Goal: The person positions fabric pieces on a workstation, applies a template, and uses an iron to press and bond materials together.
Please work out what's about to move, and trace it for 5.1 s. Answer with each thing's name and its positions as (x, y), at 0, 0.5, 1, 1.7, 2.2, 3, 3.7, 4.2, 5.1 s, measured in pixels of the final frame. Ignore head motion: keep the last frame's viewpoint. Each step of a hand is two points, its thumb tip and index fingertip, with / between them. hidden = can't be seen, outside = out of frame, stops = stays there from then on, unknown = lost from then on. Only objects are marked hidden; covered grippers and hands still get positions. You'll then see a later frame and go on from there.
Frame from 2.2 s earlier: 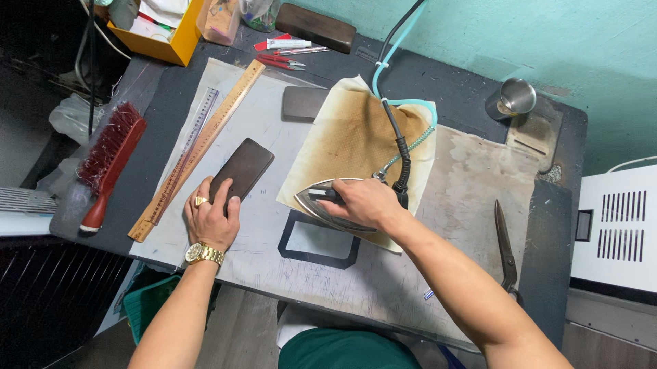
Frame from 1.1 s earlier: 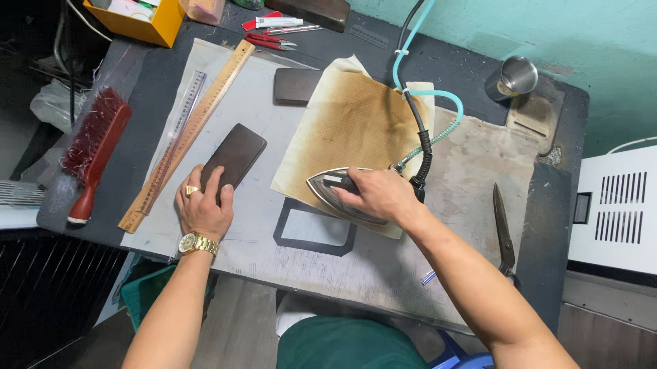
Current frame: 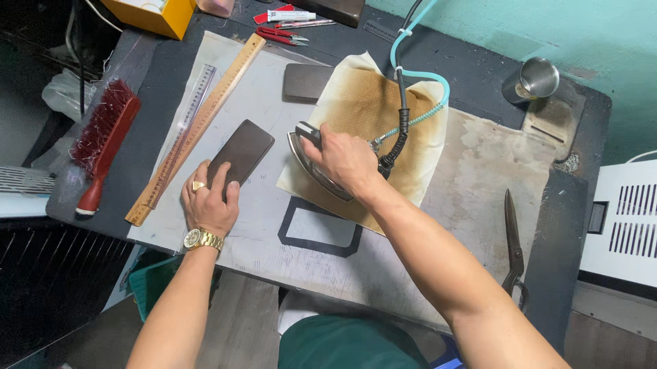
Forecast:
steam iron: (328, 164) (362, 175) (366, 183) (333, 162) (316, 180) (359, 195) (318, 179) (374, 200) (331, 190)
right hand: (301, 141)/(327, 148) (345, 151)/(368, 160) (350, 167)/(373, 171) (307, 143)/(332, 147) (289, 173)/(311, 166) (340, 196)/(362, 189) (290, 170)/(313, 167) (355, 199)/(378, 193) (304, 182)/(330, 177)

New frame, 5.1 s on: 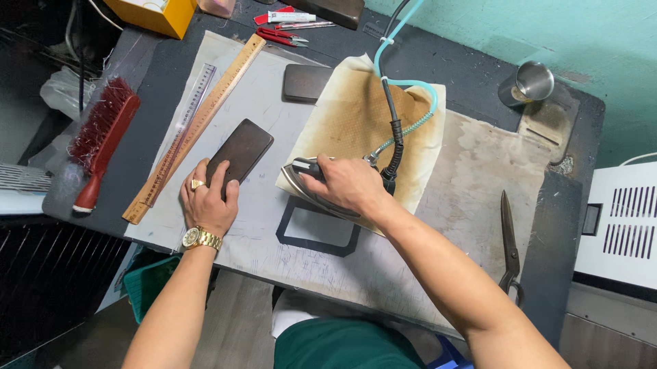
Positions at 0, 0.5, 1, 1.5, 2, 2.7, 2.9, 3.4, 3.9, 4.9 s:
steam iron: (331, 189) (340, 165) (308, 175) (352, 175) (420, 198) (493, 190) (493, 190) (493, 190) (493, 190) (433, 228)
scorched cream pressing cloth: (368, 140) (368, 140) (368, 140) (368, 140) (368, 140) (368, 140) (373, 139) (369, 139) (362, 182) (353, 195)
dark rectangular pressing weight: (240, 155) (240, 155) (240, 155) (260, 168) (345, 195) (363, 181) (363, 180) (232, 138) (232, 138) (299, 200)
left hand: (234, 181)/(227, 163) (239, 184)/(225, 164) (229, 190)/(213, 166) (262, 193)/(256, 168) (333, 214)/(345, 196) (352, 202)/(360, 181) (351, 199)/(361, 180) (285, 167)/(274, 158) (277, 226)/(266, 234) (303, 221)/(306, 194)
right hand: (304, 180)/(330, 176) (318, 144)/(343, 152) (280, 167)/(308, 168) (341, 147)/(361, 164) (422, 166)/(434, 187) (448, 180)/(451, 177) (388, 215)/(390, 213) (408, 207)/(417, 204) (398, 271)/(401, 264) (432, 206)/(437, 215)

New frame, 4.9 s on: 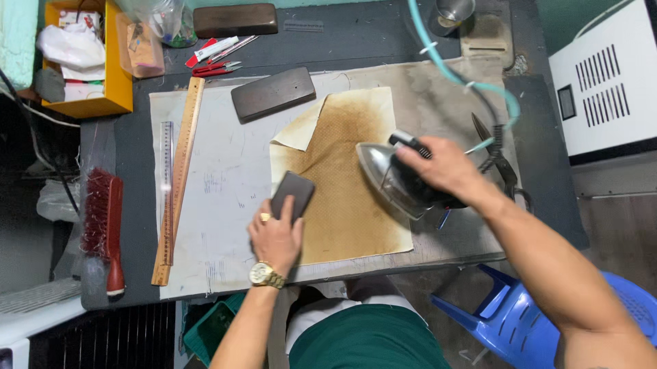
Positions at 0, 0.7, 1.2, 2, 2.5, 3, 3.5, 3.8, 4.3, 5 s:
steam iron: (407, 176) (290, 251) (323, 219) (305, 244) (298, 242) (278, 251) (286, 247) (320, 242) (304, 247) (367, 230)
dark rectangular pressing weight: (288, 205) (214, 206) (218, 206) (215, 226) (213, 232) stops
left hand: (301, 222)/(291, 197) (230, 218)/(218, 201) (235, 215)/(221, 200) (235, 231)/(220, 218) (237, 223)/(221, 207) (232, 221)/(219, 204) (238, 235)/(222, 216) (237, 237)/(221, 219) (228, 234)/(220, 220) (237, 237)/(221, 226)
right hand: (395, 158)/(407, 163) (268, 269)/(291, 253) (306, 213)/(334, 208) (282, 260)/(302, 242) (283, 224)/(305, 226) (261, 227)/(281, 232) (268, 234)/(294, 230) (303, 242)/(324, 230) (273, 258)/(292, 240) (347, 231)/(366, 219)

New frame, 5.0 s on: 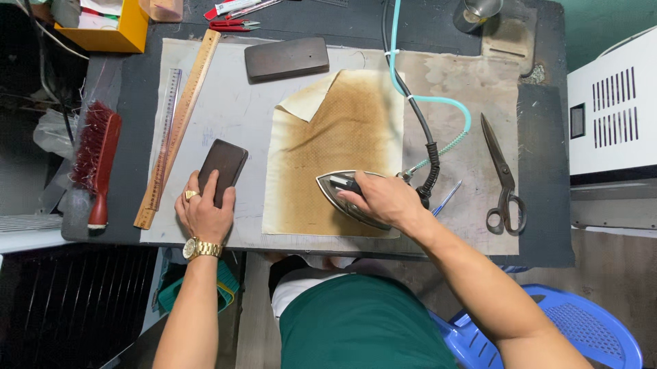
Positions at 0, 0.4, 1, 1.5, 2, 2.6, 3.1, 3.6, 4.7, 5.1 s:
steam iron: (361, 199) (341, 206) (305, 212) (352, 210) (292, 200) (343, 192) (301, 190) (278, 209) (277, 214) (310, 192)
left hand: (232, 190)/(218, 175) (236, 208)/(220, 192) (224, 197)/(209, 180) (225, 196)/(210, 180) (223, 196)/(207, 179) (224, 196)/(208, 180) (224, 196)/(208, 180) (223, 197)/(207, 179) (224, 195)/(210, 173) (227, 198)/(213, 173)
right hand: (341, 196)/(362, 189) (323, 217)/(338, 204) (280, 220)/(300, 208) (334, 212)/(347, 203) (262, 196)/(287, 190) (326, 189)/(345, 183) (274, 184)/(298, 179) (250, 197)/(275, 197) (251, 207)/(276, 202) (292, 176)/(316, 181)

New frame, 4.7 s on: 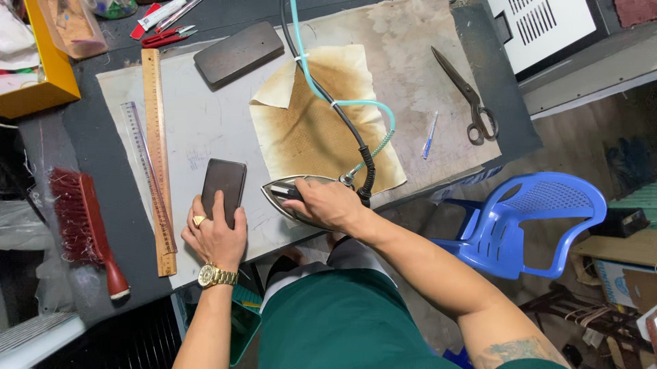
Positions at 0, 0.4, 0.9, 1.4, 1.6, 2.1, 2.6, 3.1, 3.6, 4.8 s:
steam iron: (308, 201) (324, 173) (358, 162) (441, 29) outside outside stops
scorched cream pressing cloth: (326, 125) (326, 125) (326, 125) (326, 125) (326, 125) (326, 125) (353, 139) (401, 45) stops
dark rectangular pressing weight: (222, 193) (222, 193) (298, 184) (390, 145) (341, 147) (394, 135) (239, 207) (375, 147) (211, 177) (211, 177)
navy fabric piece with white interfacing: hidden hidden hidden hidden hidden hidden (364, 114) (364, 114) (364, 114) (498, 147)
navy fabric piece with white interfacing: hidden hidden hidden hidden hidden hidden (334, 85) (334, 85) (315, 94) (521, 124)
left hand: (240, 209)/(219, 192) (244, 210)/(222, 191) (307, 206)/(293, 187) (388, 169)/(380, 149) (350, 170)/(334, 155) (393, 158)/(381, 143) (260, 216)/(237, 208) (370, 170)/(365, 151) (248, 158)/(237, 136) (422, 134)/(412, 134)
right hand: (287, 203)/(302, 191) (310, 160)/(329, 157) (354, 145)/(373, 141) outside outside (413, 11)/outside (399, 82)/(402, 88) (367, 60)/(366, 52) (307, 112)/(295, 97) (445, 153)/(450, 144)

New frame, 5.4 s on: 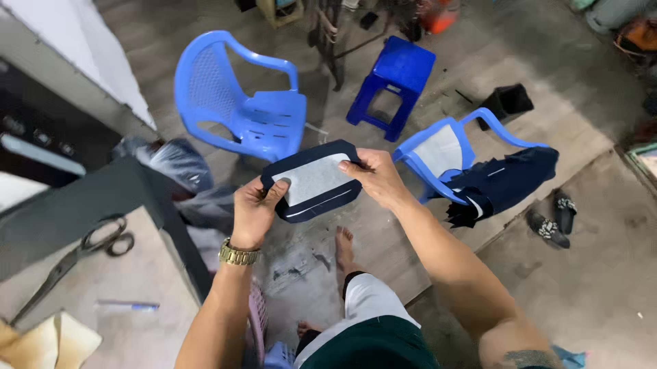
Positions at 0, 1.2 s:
navy fabric piece with white interfacing: (316, 206) (519, 152)
navy fabric piece with white interfacing: (312, 177) (513, 135)
left hand: (282, 179)/(285, 189) (427, 166)/(429, 172)
right hand: (343, 164)/(344, 169) (470, 147)/(468, 147)

